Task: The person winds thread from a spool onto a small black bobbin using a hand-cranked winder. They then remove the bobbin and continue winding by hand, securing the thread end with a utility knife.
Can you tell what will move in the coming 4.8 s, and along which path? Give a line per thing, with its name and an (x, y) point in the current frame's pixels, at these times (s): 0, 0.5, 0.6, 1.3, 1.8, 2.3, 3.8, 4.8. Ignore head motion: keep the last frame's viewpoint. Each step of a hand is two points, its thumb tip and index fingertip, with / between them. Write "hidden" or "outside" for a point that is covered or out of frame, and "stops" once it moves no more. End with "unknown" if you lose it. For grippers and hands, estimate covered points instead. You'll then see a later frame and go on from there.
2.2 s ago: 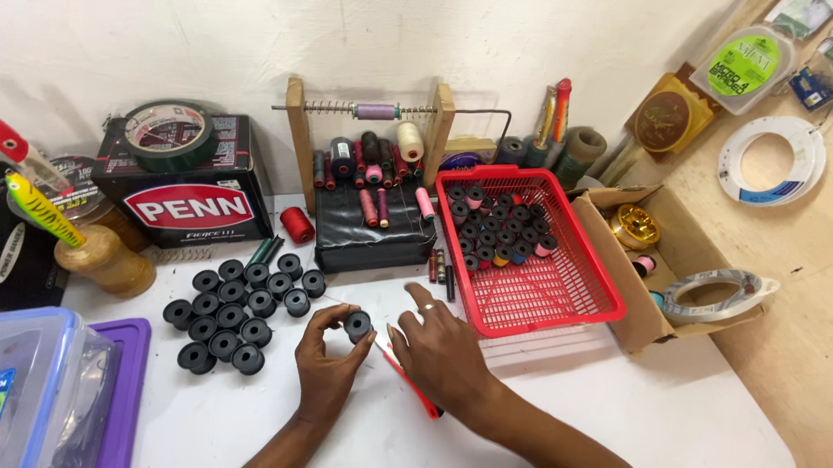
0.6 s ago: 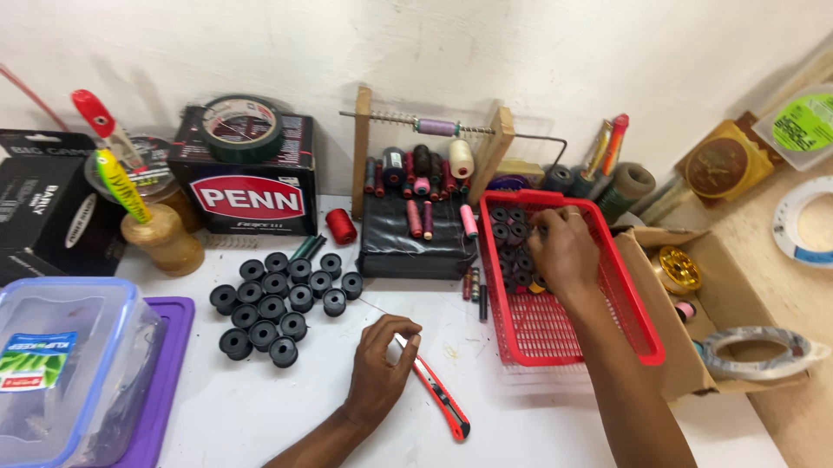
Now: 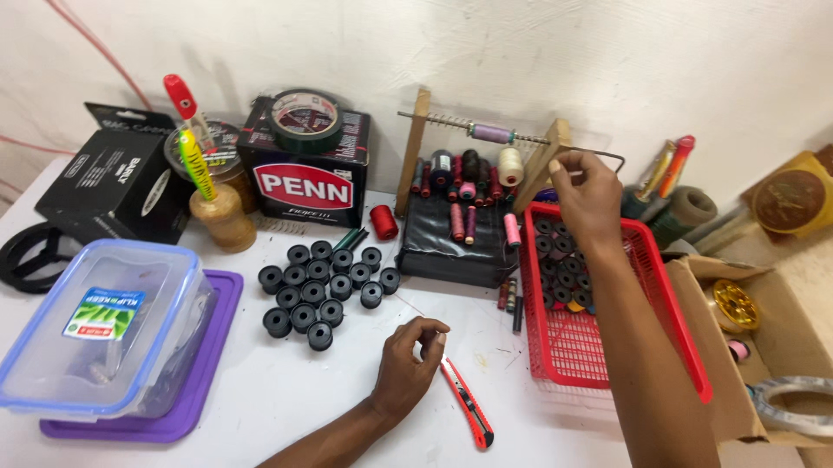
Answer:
dusty pink thread spool: (457, 221) (457, 221) (457, 221) (457, 226) (444, 242) (470, 180) (471, 135) (470, 130)
bent metal crank rod: (575, 148) (575, 148) (575, 148) (575, 148) (575, 148) (575, 148) (596, 159) (639, 173)
left hand: (441, 338)/(445, 334) (448, 342)/(452, 341) (448, 343)/(453, 341) (450, 345)/(455, 343) (413, 295)/(416, 285) (507, 196)/(489, 179) (476, 139)/(468, 135) (478, 142)/(461, 132)
right hand: (554, 163)/(553, 167) (519, 207)/(519, 208) (510, 211)/(507, 210) (449, 203)/(463, 226) (437, 226)/(442, 251) (571, 176)/(576, 164) (647, 150)/(633, 157) (707, 163)/(683, 172)

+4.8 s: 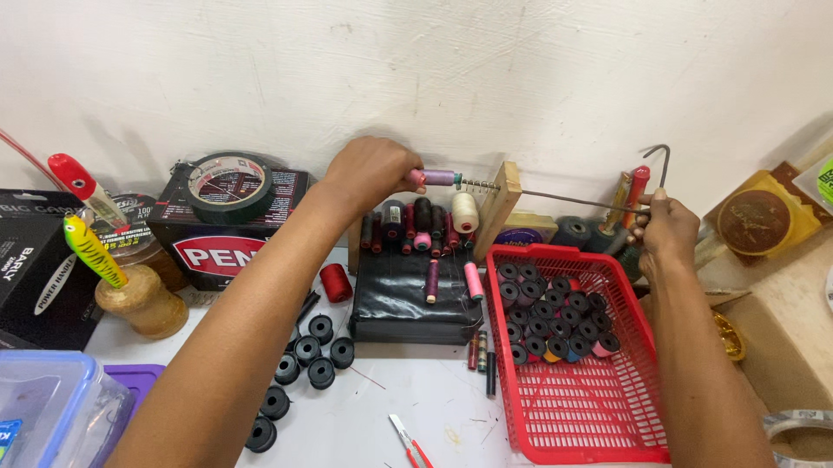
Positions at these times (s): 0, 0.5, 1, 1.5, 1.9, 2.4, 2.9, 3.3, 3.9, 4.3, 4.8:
lavender thread spool: (437, 177) (437, 178) (418, 216) (421, 269) (416, 275) stops
dusty pink thread spool: (414, 177) hidden hidden hidden (403, 281) (405, 229) (407, 224) (436, 240) (473, 202) (524, 187) (507, 196)
metal coil spring: hidden hidden hidden hidden hidden (421, 237) (424, 232) (413, 241) (396, 253) (376, 255) (349, 256)
left hand: (423, 190)/(404, 181) (425, 195)/(401, 177) (405, 242)/(384, 242) (422, 292)/(409, 293) (407, 289)/(375, 297) (439, 240)/(428, 243) (443, 238)/(436, 242) (457, 255)/(441, 260) (426, 247)/(420, 269) (396, 280)/(381, 319) (377, 240)/(374, 276)
right hand: (662, 189)/(640, 200) (671, 191)/(648, 202) (672, 193)/(648, 202) (673, 193)/(649, 202) (670, 193)/(646, 203) (671, 194)/(646, 204) (725, 200)/(731, 201) (432, 261)/(433, 221) (484, 211)/(488, 192) (530, 200)/(550, 194) (502, 206)/(528, 196)

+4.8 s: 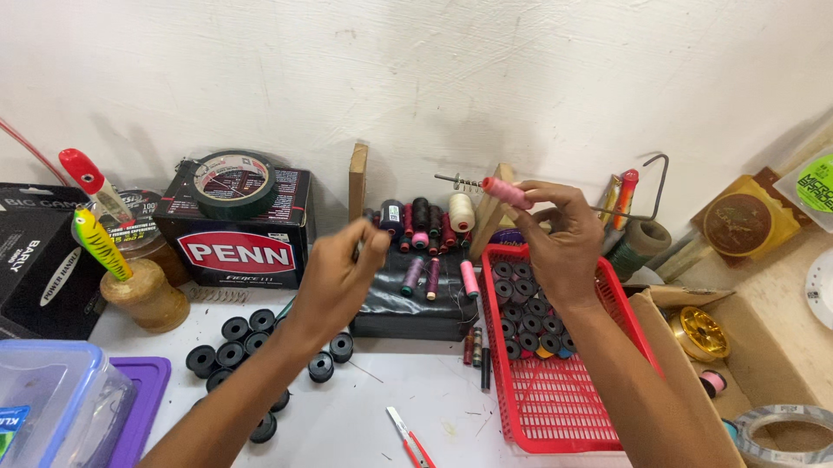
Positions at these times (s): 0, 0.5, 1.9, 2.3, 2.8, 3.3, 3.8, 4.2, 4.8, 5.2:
dusty pink thread spool: (508, 194) (430, 191) (439, 177) stops
bent metal crank rod: (601, 211) (596, 208) (600, 211) (597, 208) (598, 211) (598, 210) (590, 206) (588, 205) stops
metal coil spring: (358, 247) hidden hidden hidden (391, 195) (396, 191) (396, 188) (394, 191) (399, 192) (395, 199)
left hand: (384, 233)/(380, 269) (432, 181)/(439, 197) (412, 177)/(432, 206) (392, 193)/(404, 192) (399, 184)/(400, 182) (407, 171)/(412, 171) (409, 173)/(413, 169) (406, 174)/(412, 172) (411, 173)/(412, 169) (407, 187)/(412, 168)
right hand: (502, 203)/(527, 194) (445, 220)/(458, 188) (559, 198)/(563, 185) (596, 194)/(591, 186) (685, 194)/(711, 188) (650, 203)/(652, 200) (636, 191)/(637, 184) (635, 193)/(636, 184) (638, 187)/(638, 179) (627, 188)/(628, 176)

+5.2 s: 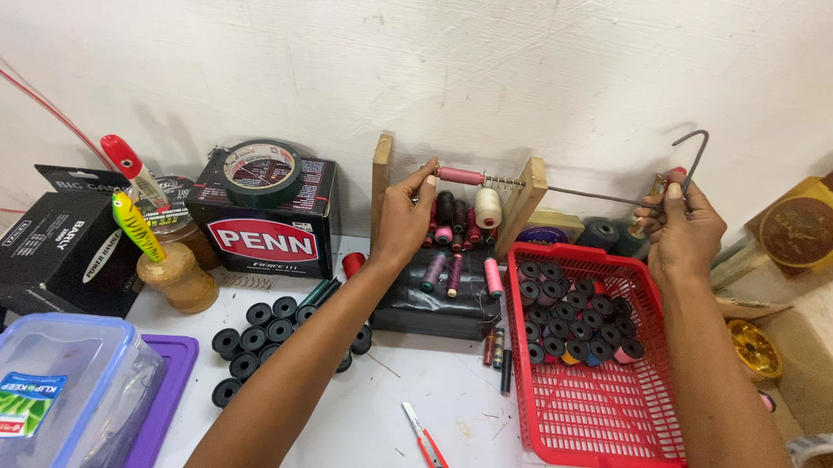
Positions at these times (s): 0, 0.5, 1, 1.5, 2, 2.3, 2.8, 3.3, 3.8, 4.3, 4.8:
bent metal crank rod: (620, 200) (614, 201) (617, 202) (619, 203) (614, 199) (601, 195) (594, 194) (592, 195) (585, 193) (575, 191) (555, 189)
metal coil spring: (418, 192) (425, 185) (424, 163) (428, 165) (430, 170) stops
left hand: (430, 180)/(436, 161) (432, 201)/(436, 173) (368, 191)/(421, 167) (401, 165)/(410, 174) (424, 184)/(416, 178) (423, 179)/(405, 161) (417, 182)/(418, 178) (427, 179)/(419, 182) (421, 178)/(418, 182) (427, 182)/(430, 180) (427, 185)/(428, 181)
right hand: (671, 186)/(672, 172) (659, 192)/(657, 179) (667, 193)/(665, 183) (673, 194)/(670, 184) (668, 184)/(665, 174) (648, 180)/(648, 170) (643, 180)/(644, 170) (644, 180)/(641, 171) (631, 179)/(630, 166) (608, 186)/(606, 174) (586, 206)/(585, 175)

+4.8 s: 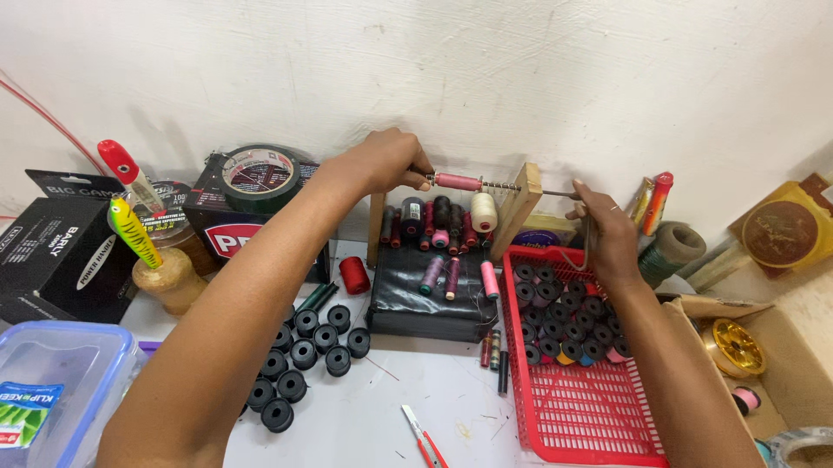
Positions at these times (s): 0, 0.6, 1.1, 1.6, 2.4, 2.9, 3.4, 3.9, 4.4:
empty black bobbin: (337, 361) (337, 361) (337, 361) (339, 366) (430, 389) (431, 385) (342, 373) hidden hidden
left hand: (424, 188)/(425, 185) (357, 153)/(364, 134) (307, 349)/(307, 347) (330, 356)/(338, 358) (424, 404)/(427, 372) (428, 405)/(427, 370) (335, 381)/(335, 359) (321, 398)/(333, 358) (354, 347)/(359, 328)
right hand: (580, 209)/(579, 179) (599, 368)/(592, 321) outside/(487, 400) outside/(484, 419) (444, 399)/(437, 370) (453, 387)/(439, 373) (439, 384)/(428, 374) (435, 389)/(423, 380) (434, 389)/(421, 381)

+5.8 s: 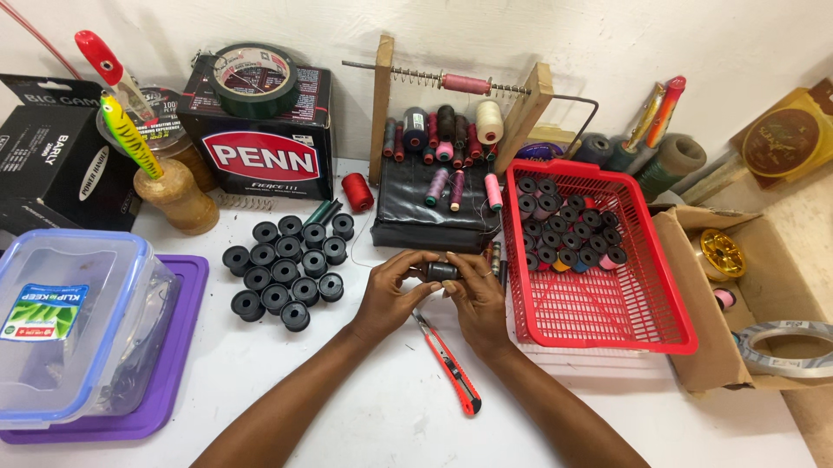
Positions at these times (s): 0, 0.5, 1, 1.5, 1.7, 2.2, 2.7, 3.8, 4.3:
empty black bobbin: (441, 272) (432, 264) (428, 260) (426, 253) (433, 240) (458, 255) (458, 263) (435, 270) (439, 267)
left hand: (439, 283)/(437, 254) (432, 276)/(429, 250) (428, 269)/(427, 243) (422, 263)/(421, 235) (427, 252)/(426, 223) (452, 260)/(449, 237) (460, 256)/(458, 249) (431, 268)/(426, 264) (436, 256)/(435, 256)
right hand: (447, 282)/(446, 255) (475, 225)/(475, 201) (454, 113)/(460, 114) (441, 191)/(441, 194) (440, 234)/(438, 242) (445, 283)/(440, 290) (442, 274)/(437, 280) (439, 283)/(434, 281) (437, 306)/(444, 293)

